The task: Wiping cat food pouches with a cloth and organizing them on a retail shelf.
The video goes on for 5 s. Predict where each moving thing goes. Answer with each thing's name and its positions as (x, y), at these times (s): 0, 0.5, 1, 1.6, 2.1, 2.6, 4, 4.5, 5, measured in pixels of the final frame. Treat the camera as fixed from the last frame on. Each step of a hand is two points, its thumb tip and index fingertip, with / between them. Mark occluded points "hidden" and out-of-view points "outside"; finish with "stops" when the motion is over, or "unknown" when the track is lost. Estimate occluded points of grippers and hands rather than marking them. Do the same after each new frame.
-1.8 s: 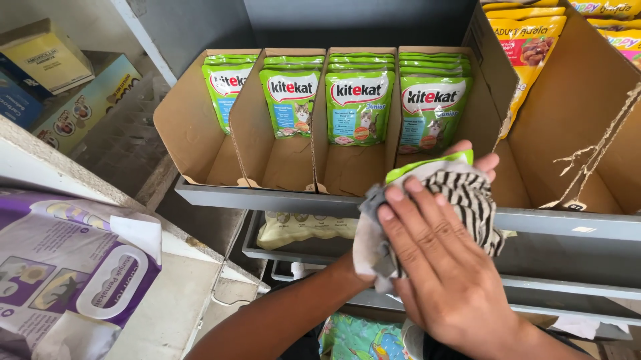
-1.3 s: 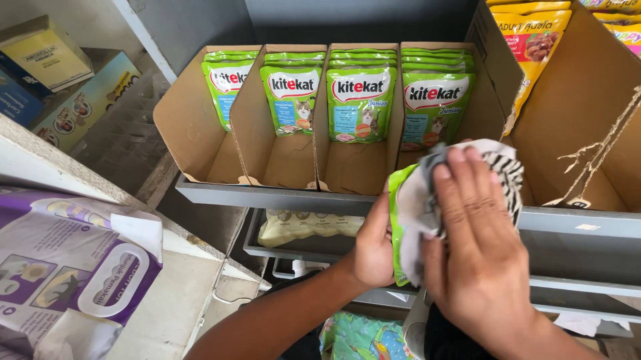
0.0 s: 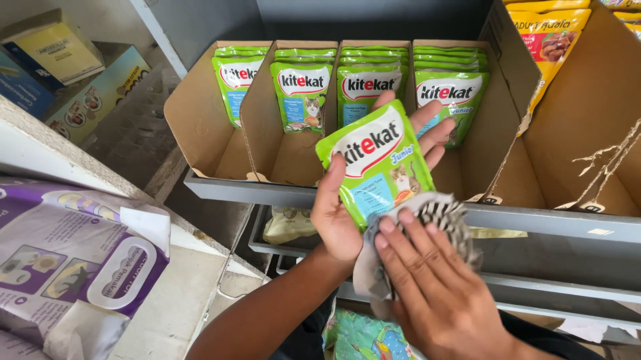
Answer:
green Kitekat cat food pouch: (379, 168) (379, 173) (369, 174) (445, 178) (420, 181) (425, 188) (441, 191) (417, 205) (415, 198)
gray and zebra-striped cloth: (416, 248) (415, 255) (427, 234) (469, 276) (479, 271) (518, 199) (432, 228) (467, 201) (464, 206)
left hand: (346, 160)/(396, 94) (342, 168)/(388, 97) (331, 164)/(374, 92) (427, 195)/(383, 96) (388, 188)/(415, 136) (372, 159)/(432, 111) (382, 196)/(421, 171) (385, 178)/(452, 154) (384, 174)/(453, 127)
right hand: (394, 288)/(388, 231) (410, 289)/(405, 233) (427, 269)/(421, 214) (503, 233)/(450, 213) (527, 207)/(466, 206) (499, 238)/(515, 179) (403, 283)/(396, 216) (428, 246)/(434, 181) (427, 245)/(432, 180)

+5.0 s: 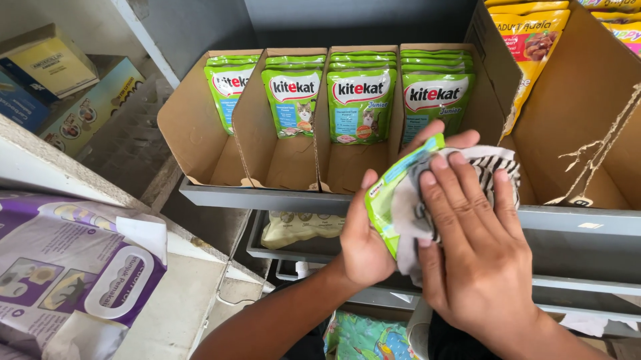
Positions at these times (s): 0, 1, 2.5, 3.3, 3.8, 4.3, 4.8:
green Kitekat cat food pouch: (406, 198) (410, 188) (404, 199) (403, 187) (403, 187) (381, 183) (389, 188)
gray and zebra-striped cloth: (454, 205) (426, 223) (444, 207) (424, 217) (418, 230) (409, 240) (425, 217)
left hand: (374, 175)/(441, 127) (356, 176)/(435, 124) (367, 182)/(439, 129) (336, 164)/(436, 121) (360, 181)/(440, 124) (340, 164)/(403, 108) (355, 160)/(416, 111)
right hand: (419, 244)/(422, 180) (400, 266)/(393, 204) (413, 244)/(413, 183) (400, 269)/(383, 211) (394, 283)/(378, 222) (396, 282)/(384, 219) (411, 257)/(399, 193)

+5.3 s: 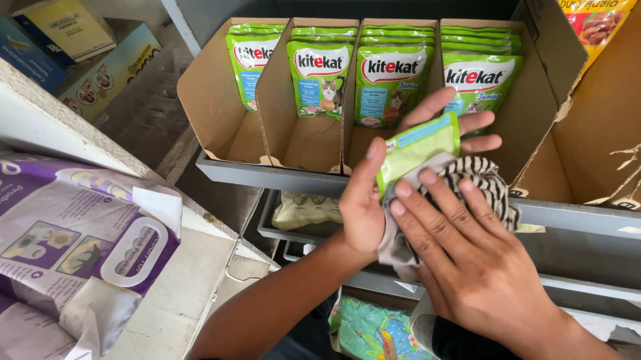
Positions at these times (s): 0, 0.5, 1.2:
green Kitekat cat food pouch: (421, 168) (422, 170) (394, 164)
gray and zebra-striped cloth: (448, 210) (444, 228) (453, 227)
left hand: (380, 141)/(449, 91) (382, 146)/(459, 93) (332, 131)/(407, 73)
right hand: (415, 265)/(398, 204) (417, 276)/(396, 219) (421, 280)/(408, 218)

